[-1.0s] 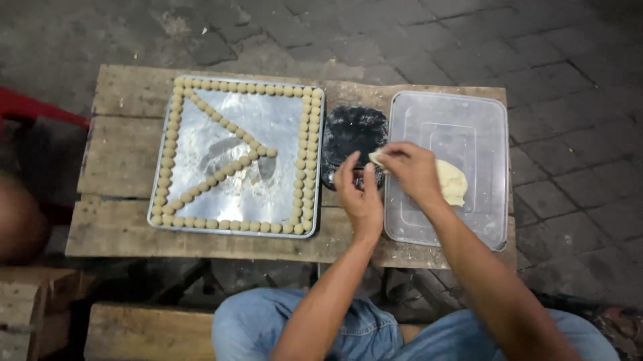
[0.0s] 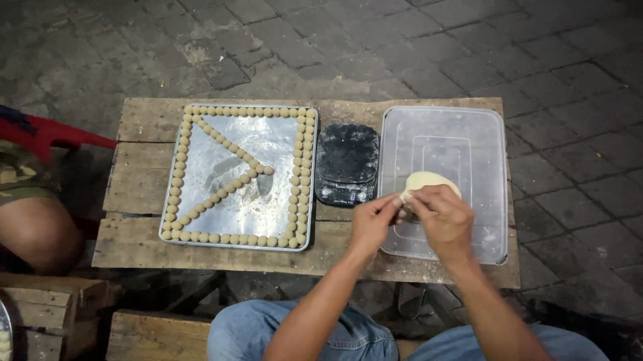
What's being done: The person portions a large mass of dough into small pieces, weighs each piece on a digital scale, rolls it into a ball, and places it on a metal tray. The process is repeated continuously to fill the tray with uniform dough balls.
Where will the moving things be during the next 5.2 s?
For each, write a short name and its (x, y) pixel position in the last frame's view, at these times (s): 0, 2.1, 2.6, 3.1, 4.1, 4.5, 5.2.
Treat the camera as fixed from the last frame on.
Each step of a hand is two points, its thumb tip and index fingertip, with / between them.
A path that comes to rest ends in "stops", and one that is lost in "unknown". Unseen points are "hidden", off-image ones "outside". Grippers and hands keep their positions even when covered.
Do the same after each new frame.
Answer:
small dough ball: (406, 198) hidden hidden hidden (276, 173) stops
left hand: (401, 201)/(403, 195) (393, 208)/(420, 208) (381, 204)/(404, 179) (416, 224)/(429, 224) (277, 179)/(276, 152) (278, 179)/(277, 162) (379, 221)/(382, 193)
right hand: (406, 200)/(411, 195) (411, 227)/(418, 193) (389, 259)/(387, 214) (414, 218)/(425, 178) (457, 183)/(466, 155) (459, 179)/(477, 154) (445, 211)/(456, 189)

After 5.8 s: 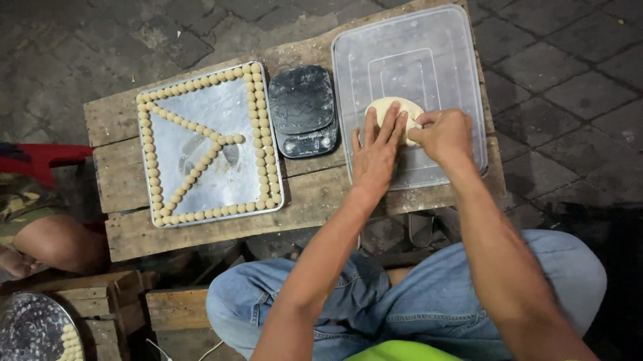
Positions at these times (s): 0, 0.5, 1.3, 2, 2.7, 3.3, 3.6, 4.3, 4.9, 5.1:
small dough ball: hidden (407, 121) (423, 98) (391, 108) (371, 123) (346, 121) (302, 105) stops
left hand: (393, 148)/(404, 115) (403, 142)/(388, 110) (392, 120)/(379, 112) (383, 120)/(376, 106) (367, 128)/(361, 115) (343, 127)/(336, 116) (300, 107)/(296, 102) (284, 110)/(274, 98) (296, 96)/(288, 86) (299, 96)/(290, 86)
right hand: (411, 134)/(418, 122) (409, 124)/(410, 112) (416, 108)/(421, 97) (395, 116)/(403, 103) (372, 126)/(376, 110) (368, 122)/(373, 106) (377, 114)/(382, 102) (382, 109)/(384, 99) stops

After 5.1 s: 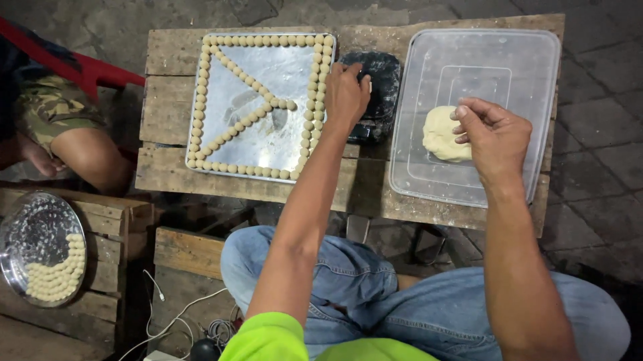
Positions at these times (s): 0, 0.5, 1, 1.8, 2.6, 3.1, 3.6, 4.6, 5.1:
small dough ball: (369, 86) (391, 115) (395, 136) (391, 135) hidden hidden hidden (346, 134) (325, 122)
left hand: (367, 77)/(360, 65) (397, 121)/(392, 110) (391, 140)/(389, 128) (387, 128)/(392, 125) (377, 177)/(394, 142) (411, 171)/(433, 169) (405, 166)/(424, 156) (358, 137)/(364, 124) (295, 108)/(295, 90)
right hand: (460, 108)/(462, 100) (420, 130)/(427, 115) (404, 142)/(406, 135) (388, 146)/(397, 128) (387, 161)/(396, 111) (381, 192)/(395, 141) (439, 145)/(424, 119) (442, 126)/(462, 83) (445, 114)/(454, 80)

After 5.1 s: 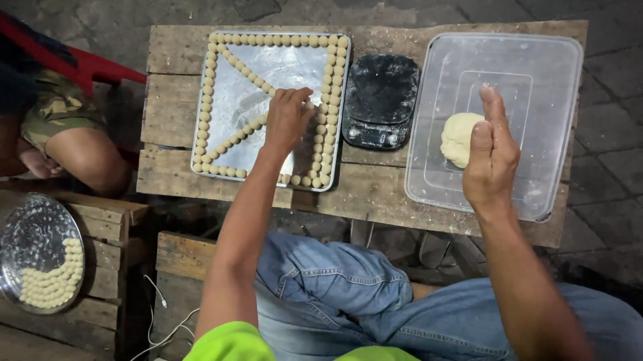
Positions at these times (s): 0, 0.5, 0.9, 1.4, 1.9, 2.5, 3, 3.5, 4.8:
small dough ball: (346, 128) (325, 117) (311, 109) stops
small dough piece: hidden hidden hidden hidden hidden hidden (472, 132) (452, 128) (385, 101)
left hand: (309, 111)/(310, 92) (312, 116)/(314, 105) (311, 116)/(312, 105) (308, 114)/(311, 105) (393, 146)/(401, 120) (467, 165)/(467, 130) (472, 145)/(462, 121) (459, 133)/(452, 126) (295, 113)/(304, 109)
right hand: (484, 125)/(493, 90) (478, 124)/(483, 93) (476, 123)/(484, 94) (476, 121)/(492, 96) (489, 150)/(503, 128) (472, 140)/(479, 132) (476, 137)/(481, 123) (459, 145)/(460, 126) (467, 133)/(470, 123)

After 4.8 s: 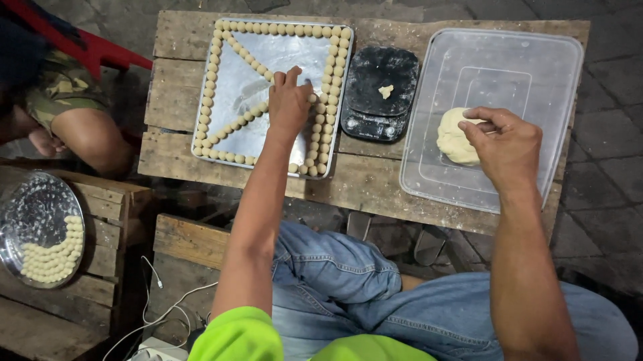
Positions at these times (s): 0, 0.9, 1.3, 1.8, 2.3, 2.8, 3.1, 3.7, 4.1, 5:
tiny dough scrap: hidden hidden hidden hidden hidden hidden hidden (486, 159) (470, 150) (388, 89)
left hand: (297, 101)/(306, 97) (281, 96)/(272, 74) (370, 181)/(370, 172) (293, 127)/(296, 97) (290, 129)/(302, 95) (305, 126)/(309, 93) (415, 175)/(420, 154) (462, 184)/(478, 154) (469, 161)/(469, 145) (385, 100)/(384, 80)
right hand: (463, 125)/(467, 114) (500, 121)/(505, 112) (467, 143)/(483, 122) (493, 170)/(509, 151) (494, 195)/(504, 184) (500, 182)/(509, 172) (496, 164)/(514, 151) (484, 160)/(492, 153) (482, 154)/(478, 142) (491, 149)/(494, 135)

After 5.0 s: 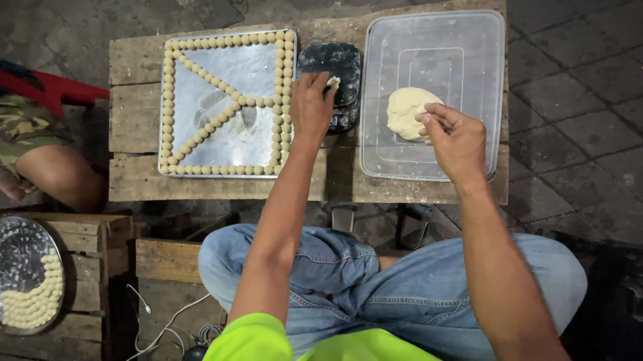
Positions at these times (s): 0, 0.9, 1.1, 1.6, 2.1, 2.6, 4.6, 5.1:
small dough piece: (334, 82) (352, 128) (353, 128) (348, 126) (351, 127) (344, 127) hidden hidden
left hand: (332, 92)/(326, 73) (349, 132)/(347, 120) (342, 127)/(346, 124) (344, 125)/(353, 124) (340, 123)/(345, 121) (338, 117)/(347, 116) (352, 130)/(365, 108) (325, 124)/(358, 106)
right hand: (425, 118)/(426, 106) (359, 128)/(361, 121) (359, 128)/(361, 122) (340, 126)/(340, 120) (354, 130)/(357, 123) (340, 130)/(339, 121) (352, 135)/(343, 92) (332, 159)/(321, 115)

